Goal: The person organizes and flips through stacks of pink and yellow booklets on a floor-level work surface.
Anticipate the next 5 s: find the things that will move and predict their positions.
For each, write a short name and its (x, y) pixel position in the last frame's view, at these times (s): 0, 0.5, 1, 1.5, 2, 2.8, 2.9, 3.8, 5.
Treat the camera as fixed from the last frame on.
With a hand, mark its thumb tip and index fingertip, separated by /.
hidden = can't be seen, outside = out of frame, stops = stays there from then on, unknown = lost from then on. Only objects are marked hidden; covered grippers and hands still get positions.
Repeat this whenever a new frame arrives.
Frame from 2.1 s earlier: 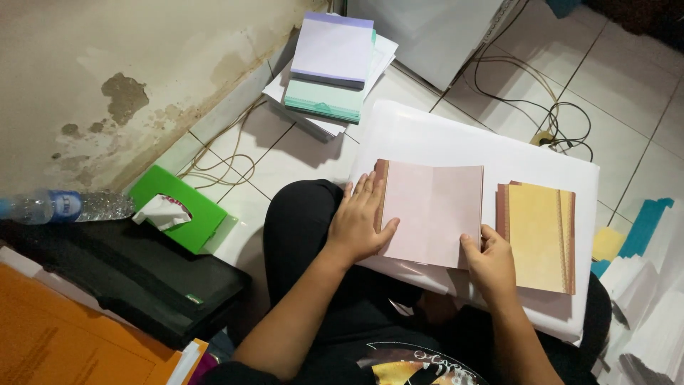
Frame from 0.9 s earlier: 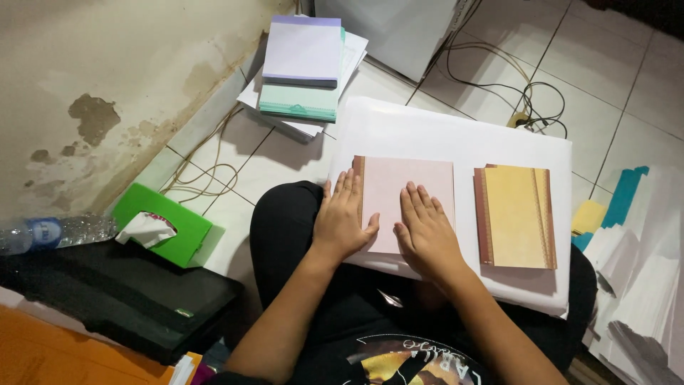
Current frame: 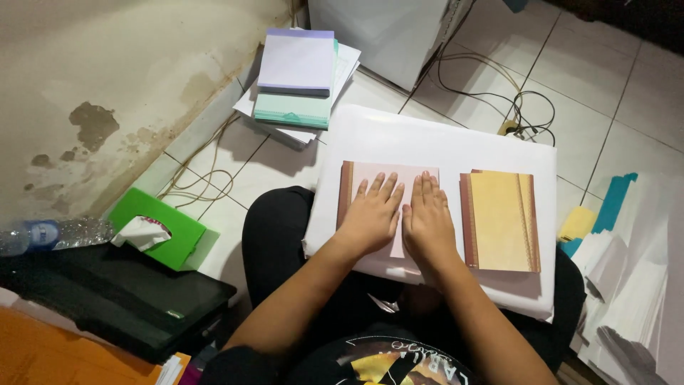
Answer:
folded yellow and pink card: (500, 220) (500, 220) (500, 220) (500, 220) (500, 220) (410, 203) (400, 208) (395, 210) (390, 212)
left hand: (396, 215)/(402, 187) (391, 216)/(391, 188) (409, 204)/(396, 174) (402, 229)/(409, 201) (400, 230)/(404, 203) (331, 194)/(332, 171) (336, 198)/(332, 168) (364, 220)/(349, 180) (407, 200)/(400, 171)
right hand: (405, 206)/(417, 180) (400, 207)/(403, 181) (409, 225)/(425, 198) (411, 224)/(427, 197) (468, 242)/(504, 212) (439, 215)/(436, 211) (435, 217)/(432, 214) (433, 222)/(435, 219) (408, 204)/(417, 177)

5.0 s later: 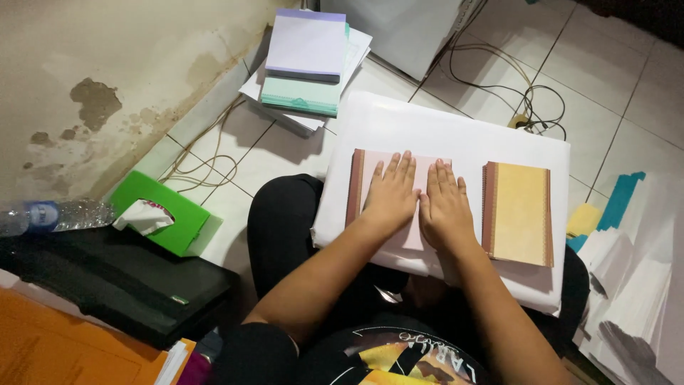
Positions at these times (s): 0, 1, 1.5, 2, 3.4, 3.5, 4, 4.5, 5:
folded yellow and pink card: (522, 214) (522, 214) (531, 207) (405, 204) (400, 203) stops
left hand: (420, 192)/(413, 162) (413, 222)/(413, 189) (375, 201)/(390, 190) (363, 190)/(355, 165) (380, 207)/(369, 176) (379, 207)/(370, 175) (387, 196)/(376, 170) (413, 204)/(409, 176) (400, 222)/(401, 192)
right hand: (421, 195)/(431, 168) (485, 234)/(540, 217) (587, 216)/(599, 194) (447, 215)/(460, 190) (421, 221)/(431, 192) (391, 227)/(388, 193) (422, 197)/(426, 172) (423, 198)/(426, 172) (400, 196)/(398, 167)

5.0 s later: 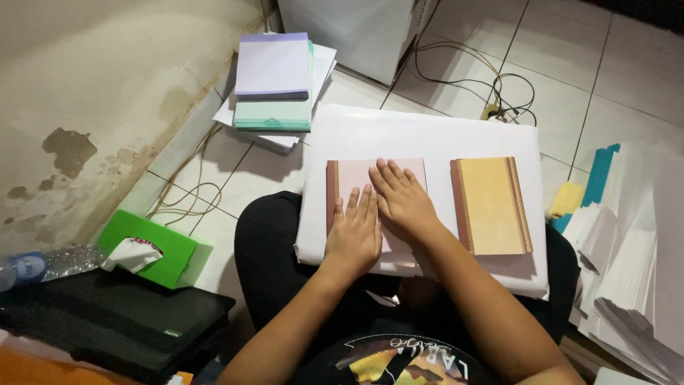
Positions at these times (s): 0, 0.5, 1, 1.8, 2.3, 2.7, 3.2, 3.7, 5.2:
folded yellow and pink card: (493, 205) (493, 205) (493, 205) (491, 203) (432, 190) (386, 203) stops
left hand: (378, 224)/(375, 194) (390, 194)/(382, 165) (391, 217)/(386, 187) (385, 219)/(382, 190) (321, 196)/(323, 179) (348, 205)/(333, 175) (350, 211)/(335, 178) (352, 213)/(334, 178) (380, 179)/(384, 157)
right hand: (376, 197)/(371, 170) (403, 214)/(411, 182) (403, 215)/(410, 181) (489, 217)/(496, 211) (474, 202)/(472, 194) (421, 211)/(421, 200) (426, 217)/(427, 208) (404, 225)/(422, 185) (389, 219)/(403, 186)

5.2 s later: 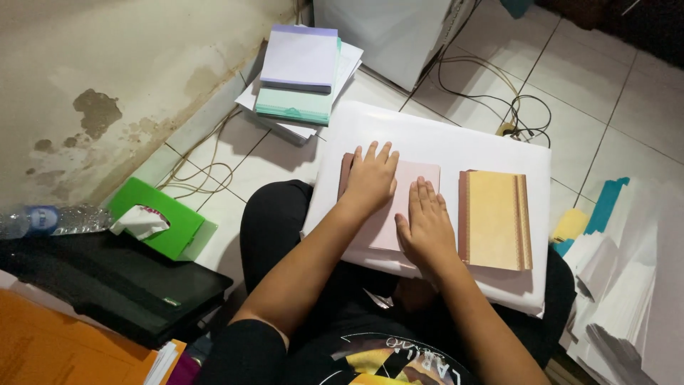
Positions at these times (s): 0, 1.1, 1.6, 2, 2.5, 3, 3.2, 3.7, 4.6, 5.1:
folded yellow and pink card: (495, 219) (495, 219) (495, 219) (493, 212) (466, 186) (395, 197) (396, 199) (396, 200) (389, 201) (389, 201)
left hand: (390, 177)/(397, 155) (380, 191)/(354, 163) (376, 192)/(358, 168) (375, 192)/(356, 171) (351, 188)/(347, 169) (340, 182)/(343, 161) (361, 193)/(343, 162) (367, 201)/(349, 167) (378, 198)/(360, 169) (387, 178)/(394, 159)
right hand: (395, 216)/(412, 186) (392, 254)/(413, 210) (457, 246)/(505, 220) (486, 237)/(503, 221) (478, 220)/(478, 215) (423, 219)/(425, 215) (421, 220)/(424, 213) (420, 221)/(424, 209) (389, 207)/(394, 178) (382, 261)/(390, 209)

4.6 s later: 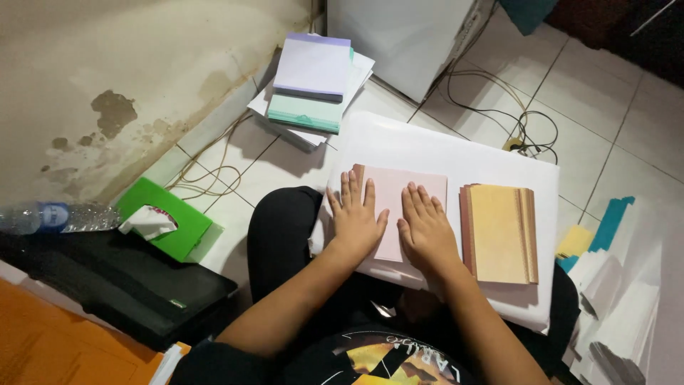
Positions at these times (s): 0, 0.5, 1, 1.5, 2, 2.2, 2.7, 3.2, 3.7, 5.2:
left hand: (387, 211)/(370, 182) (396, 191)/(403, 173) (400, 191)/(404, 171) (403, 189)/(411, 172) (397, 195)/(398, 176) (400, 207)/(398, 184) outside (393, 221)/(387, 204) (410, 206)/(398, 184) (407, 204)/(407, 181)
right hand: (397, 221)/(403, 193) (390, 275)/(399, 223) (400, 274)/(403, 219) (397, 257)/(399, 228) (410, 238)/(424, 214) (410, 238)/(423, 216) (415, 241)/(424, 217) (412, 232)/(424, 220) (416, 224)/(426, 211) (415, 205)/(419, 182)

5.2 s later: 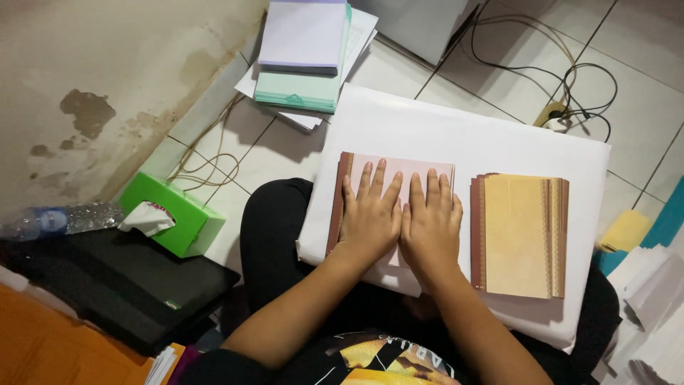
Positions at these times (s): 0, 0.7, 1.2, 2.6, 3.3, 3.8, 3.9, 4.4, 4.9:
folded yellow and pink card: (516, 235) (516, 235) (555, 226) (394, 214) stops
left hand: (399, 204)/(401, 175) (399, 213)/(402, 184) (373, 196)/(386, 188) (370, 220)/(356, 179) (371, 213)/(359, 178) (399, 181)/(405, 171) (397, 185)/(404, 171) (402, 234)/(403, 201) (410, 199)/(412, 168)
right hand: (408, 206)/(414, 177) (473, 265)/(526, 237) (611, 268)/(604, 254) (425, 244)/(443, 211) (390, 206)/(398, 174) (382, 277)/(388, 231) (379, 273)/(391, 227) (412, 216)/(423, 184) (415, 220)/(422, 187)

